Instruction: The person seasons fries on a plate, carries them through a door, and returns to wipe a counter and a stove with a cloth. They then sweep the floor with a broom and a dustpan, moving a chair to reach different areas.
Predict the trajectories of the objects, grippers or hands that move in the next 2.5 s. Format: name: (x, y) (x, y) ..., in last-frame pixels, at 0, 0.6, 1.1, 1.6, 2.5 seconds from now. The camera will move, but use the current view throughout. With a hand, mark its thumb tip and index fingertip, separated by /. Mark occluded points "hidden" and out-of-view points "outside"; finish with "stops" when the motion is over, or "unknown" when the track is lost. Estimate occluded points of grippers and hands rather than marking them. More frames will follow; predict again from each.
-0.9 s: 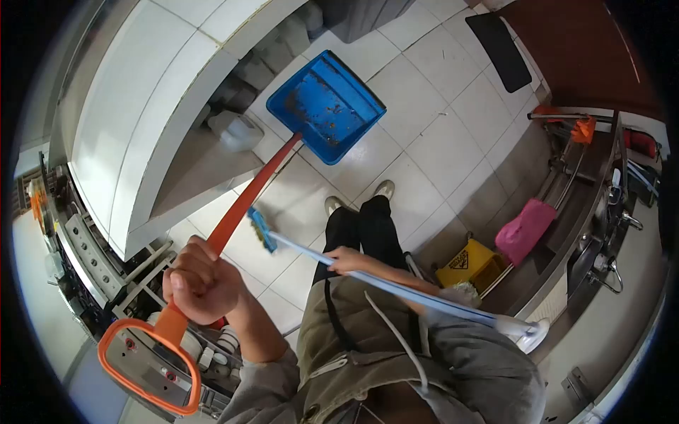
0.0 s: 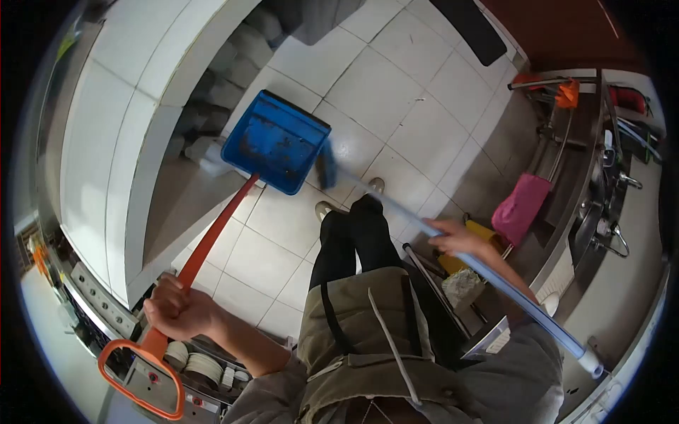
blue dustpan with long orange handle: (273, 148) (349, 128) (415, 124) (414, 119) (408, 119)
blue broom with long pale blue handle: (435, 232) (482, 205) (492, 272) (508, 231) (515, 186)
left hand: (145, 302)/(174, 317) (244, 194)/(255, 216) (362, 134)/(358, 149) (361, 131)/(360, 148) (362, 163)/(358, 168)
right hand: (431, 242)/(423, 222) (483, 212)/(476, 196) (491, 269)/(488, 271) (509, 231)/(502, 230) (512, 198)/(505, 202)

